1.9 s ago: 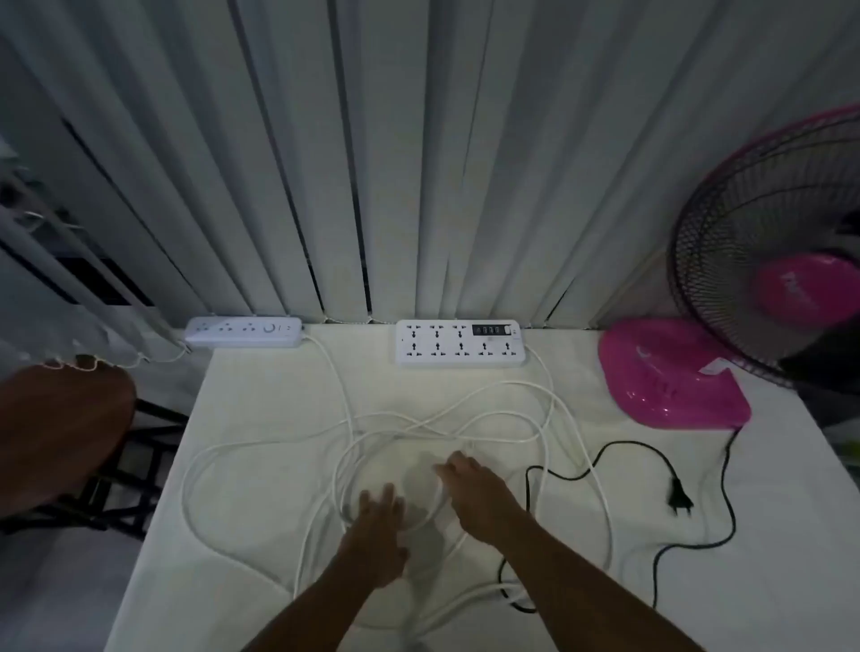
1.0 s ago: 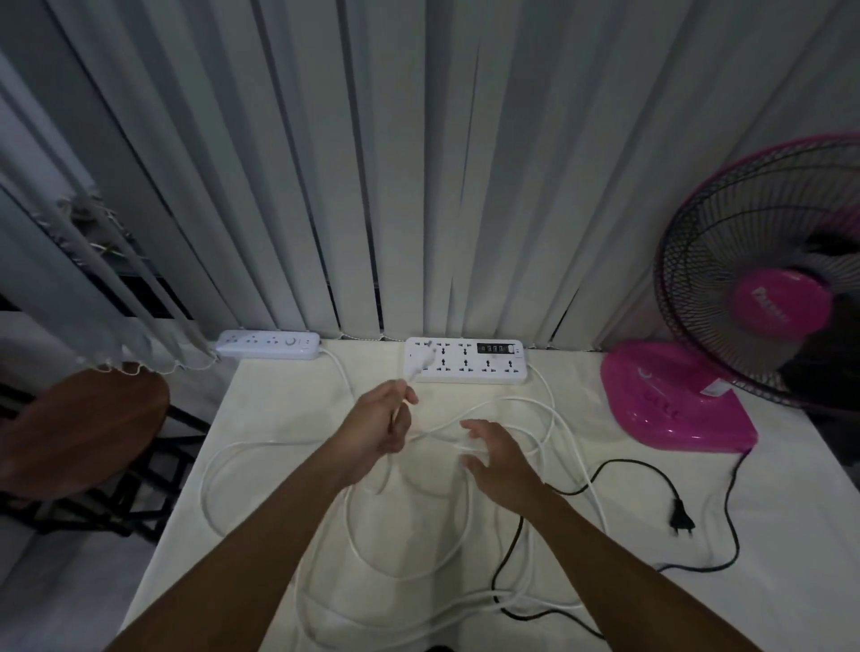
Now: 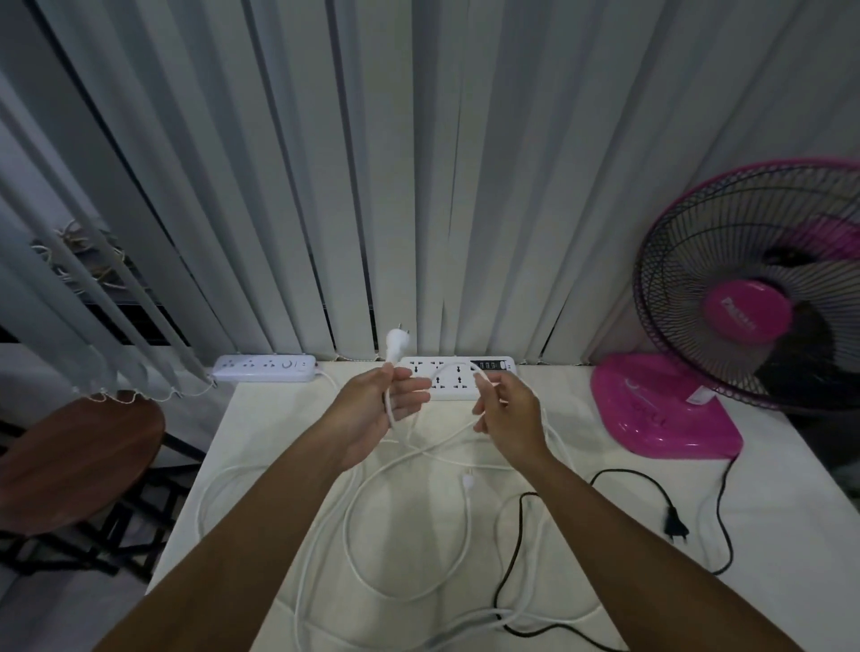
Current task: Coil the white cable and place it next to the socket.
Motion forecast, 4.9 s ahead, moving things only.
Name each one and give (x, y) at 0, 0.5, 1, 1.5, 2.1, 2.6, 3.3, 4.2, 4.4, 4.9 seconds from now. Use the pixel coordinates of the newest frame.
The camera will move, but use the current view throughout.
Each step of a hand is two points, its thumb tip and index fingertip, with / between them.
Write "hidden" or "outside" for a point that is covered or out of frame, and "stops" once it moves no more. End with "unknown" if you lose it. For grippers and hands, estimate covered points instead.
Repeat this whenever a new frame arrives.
white cable with round plug: (417, 403) (428, 406) (441, 410) (446, 434) (427, 402) (433, 407) (418, 404) (412, 399) (412, 388) (380, 363)
left hand: (391, 364)/(413, 379) (404, 351)/(425, 358) (408, 343)/(416, 358) (428, 354)/(435, 383) (399, 352)/(423, 361) (401, 334)/(404, 335) (406, 317)/(420, 341) (386, 356)/(404, 358) (374, 343)/(386, 344) (347, 314)/(362, 319)
right hand: (481, 378)/(477, 384) (443, 433)/(441, 435) (505, 450)/(487, 434) (514, 417)/(516, 428) (437, 421)/(440, 407) (454, 463)/(446, 482) (486, 448)/(491, 458) (442, 424)/(448, 457) (453, 453)/(446, 464) (430, 422)/(437, 415)

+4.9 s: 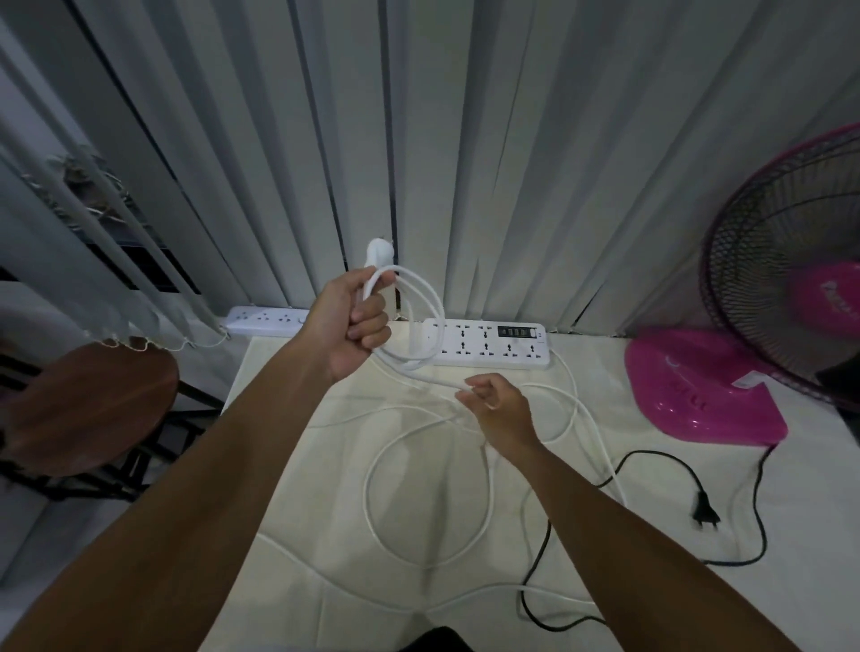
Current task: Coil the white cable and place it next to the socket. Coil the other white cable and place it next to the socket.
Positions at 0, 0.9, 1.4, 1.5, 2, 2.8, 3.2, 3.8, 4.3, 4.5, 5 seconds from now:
white cable with round plug: (407, 329) (338, 331) (352, 333) (355, 337) (359, 329) (356, 324) (369, 337) stops
left hand: (376, 276)/(394, 283) (330, 283)/(351, 301) (338, 283)/(357, 299) (340, 287)/(356, 305) (359, 313)/(375, 325) (330, 297)/(325, 305) (346, 316)/(348, 331) (315, 341)/(318, 324) (320, 352)/(323, 312) (319, 353)/(322, 314) (357, 372)/(365, 347)
right hand: (457, 394)/(465, 388) (423, 376)/(416, 363) (445, 392)/(437, 404) (442, 374)/(437, 390) (386, 315)/(371, 313) (385, 328)/(376, 325) (383, 324)/(384, 302) (374, 372)/(363, 346) (386, 377)/(366, 348) (390, 366)/(368, 343) (429, 429)/(412, 394)

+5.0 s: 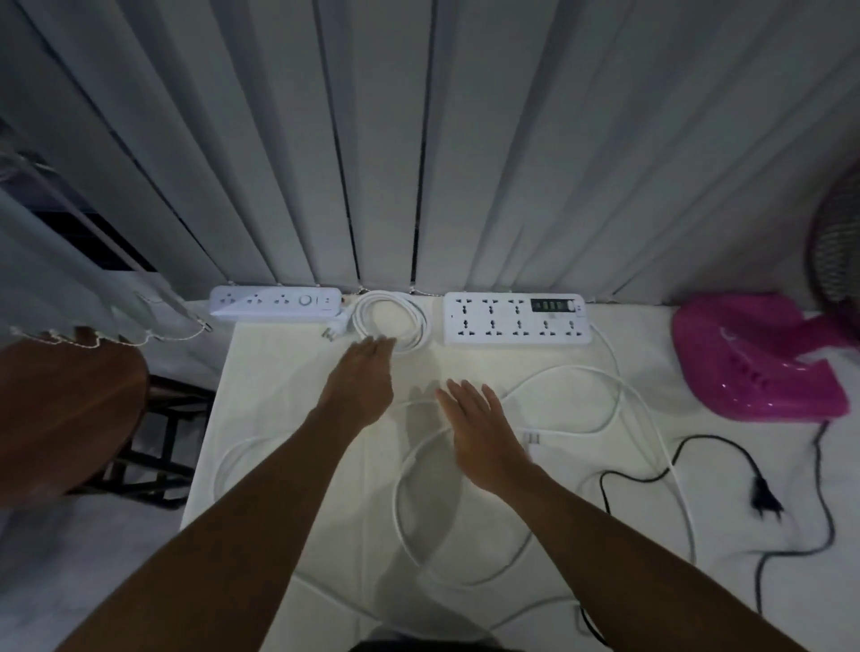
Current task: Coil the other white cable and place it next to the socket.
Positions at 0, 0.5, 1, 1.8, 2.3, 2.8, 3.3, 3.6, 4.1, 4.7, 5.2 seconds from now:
white cable with flat plug: (437, 470) (437, 470) (450, 458) (482, 427) (473, 389) (492, 386) (502, 379) (507, 386) (494, 357) (493, 357) (499, 354)
left hand: (379, 369)/(386, 336) (512, 541)/(502, 517) (499, 385)/(517, 390) (529, 383)/(546, 397) (481, 362)/(501, 355) (524, 356)/(545, 370) (564, 357)/(576, 386) (546, 374)/(575, 387) (520, 336)/(557, 344) (562, 329)/(570, 365) (541, 333)/(578, 352)
right hand: (470, 432)/(445, 390) (583, 538)/(565, 513) (564, 499)/(558, 444) (582, 399)/(575, 390) (531, 460)/(520, 437) (543, 453)/(540, 465) (621, 421)/(611, 411) (612, 344)/(604, 366) (568, 444)/(573, 475) (614, 450)/(619, 463) (597, 383)/(583, 344)

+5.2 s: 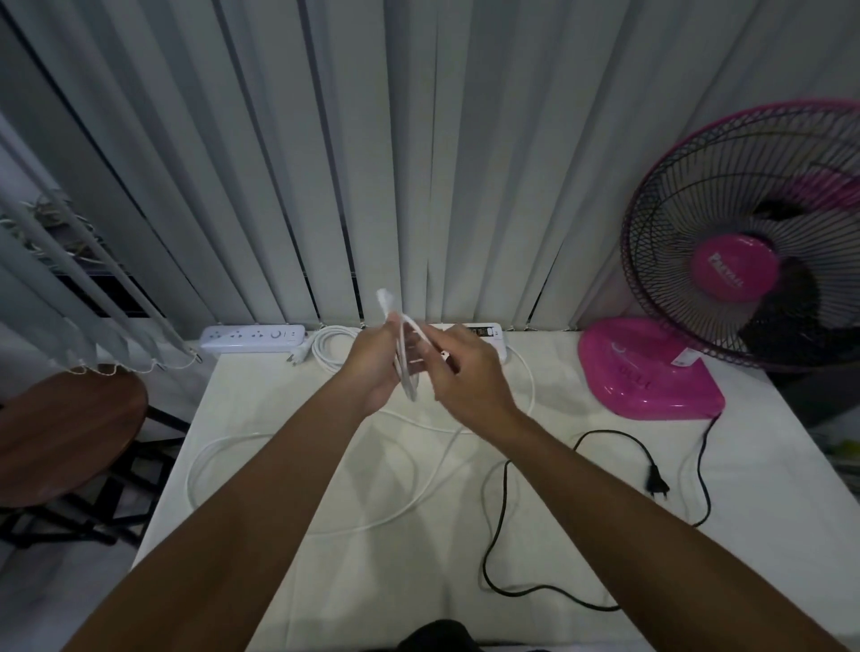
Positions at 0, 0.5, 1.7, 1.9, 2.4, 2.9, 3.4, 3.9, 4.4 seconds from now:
white cable with flat plug: (408, 356) (404, 333) (400, 354) (389, 349) (422, 304) (408, 368) (382, 343) (397, 294) (398, 372)
left hand: (397, 316)/(427, 330) (376, 289)/(384, 297) (375, 314)/(397, 316) (363, 306)/(377, 309) (390, 265)/(390, 280) (414, 330)/(428, 356) (358, 300)/(369, 304) (367, 263)/(364, 263) (412, 332)/(422, 356)
right hand: (427, 341)/(418, 318) (446, 444)/(438, 455) (416, 367)/(422, 385) (441, 399)/(446, 414) (473, 457)/(468, 469) (495, 323)/(481, 334) (447, 394)/(440, 403) (465, 435)/(457, 443) (457, 317)/(455, 325)

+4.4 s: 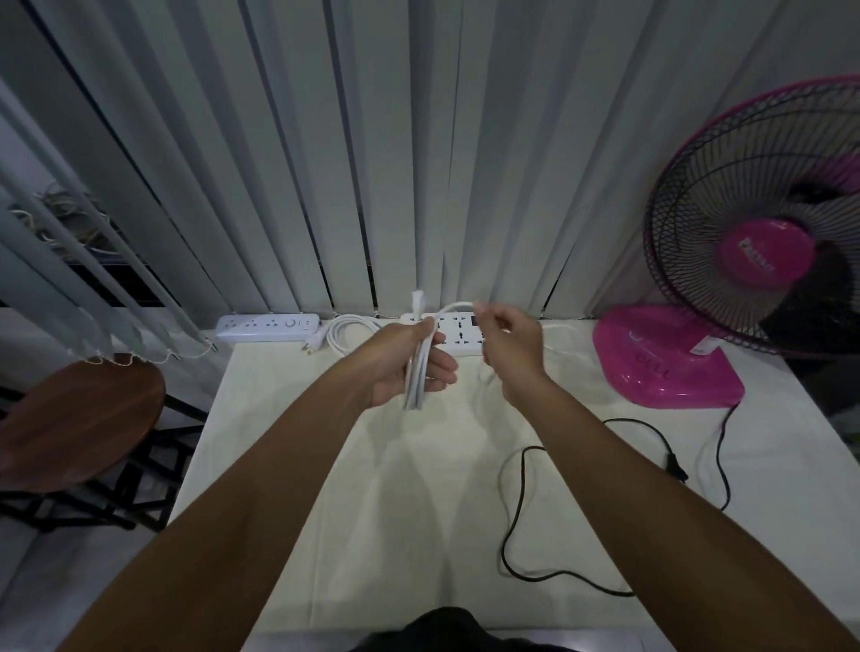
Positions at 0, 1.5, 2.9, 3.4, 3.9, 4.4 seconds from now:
white cable with flat plug: (419, 360) (531, 371) (571, 333) (559, 335) (563, 324) (567, 326)
left hand: (433, 319)/(445, 344) (548, 339)/(554, 371) (556, 312)/(546, 310) (540, 324)/(540, 333) (530, 338)/(544, 319) (503, 355)/(503, 326)
right hand: (478, 304)/(475, 312) (562, 341)/(576, 346) (586, 329)/(572, 317) (576, 332)/(572, 315) (553, 349)/(568, 325) (550, 348)/(540, 324)

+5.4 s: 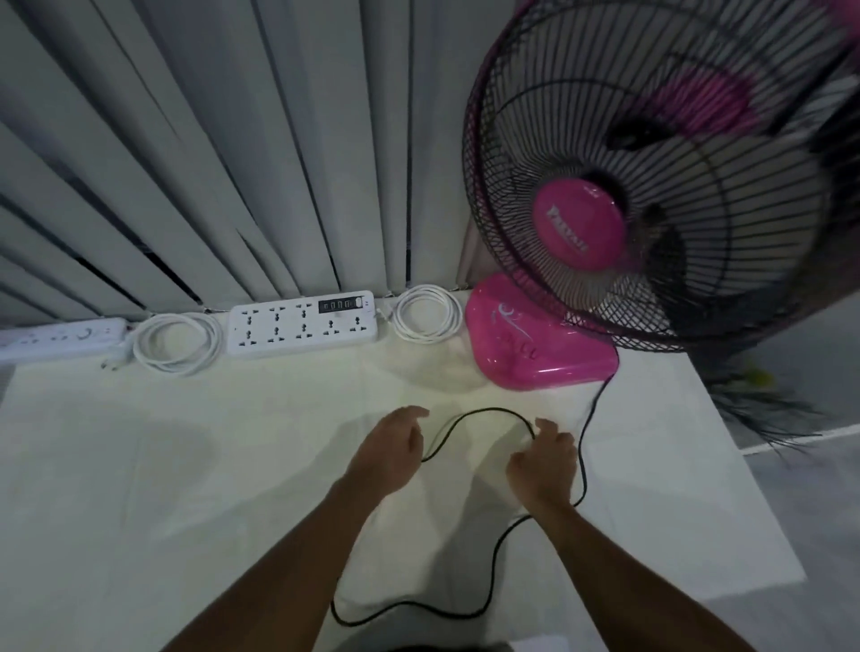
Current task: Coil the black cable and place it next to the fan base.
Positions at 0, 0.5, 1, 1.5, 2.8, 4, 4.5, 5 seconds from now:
black fan cable: (484, 497) (444, 486) (411, 526) (450, 457) (438, 393) (453, 394) (453, 394) (490, 424)
left hand: (415, 428)/(428, 413) (419, 393)/(443, 407) (396, 452)/(419, 481) (361, 366)/(400, 352) (441, 400)/(472, 428) (464, 403)/(491, 419) (472, 392)/(489, 396) (542, 421)/(564, 436)
right hand: (524, 462)/(537, 429) (444, 477)/(442, 441) (399, 466)/(407, 402) (431, 437)/(416, 409) (456, 394)/(479, 404) (494, 398)/(481, 395) (511, 444)/(530, 460) (556, 420)/(545, 423)

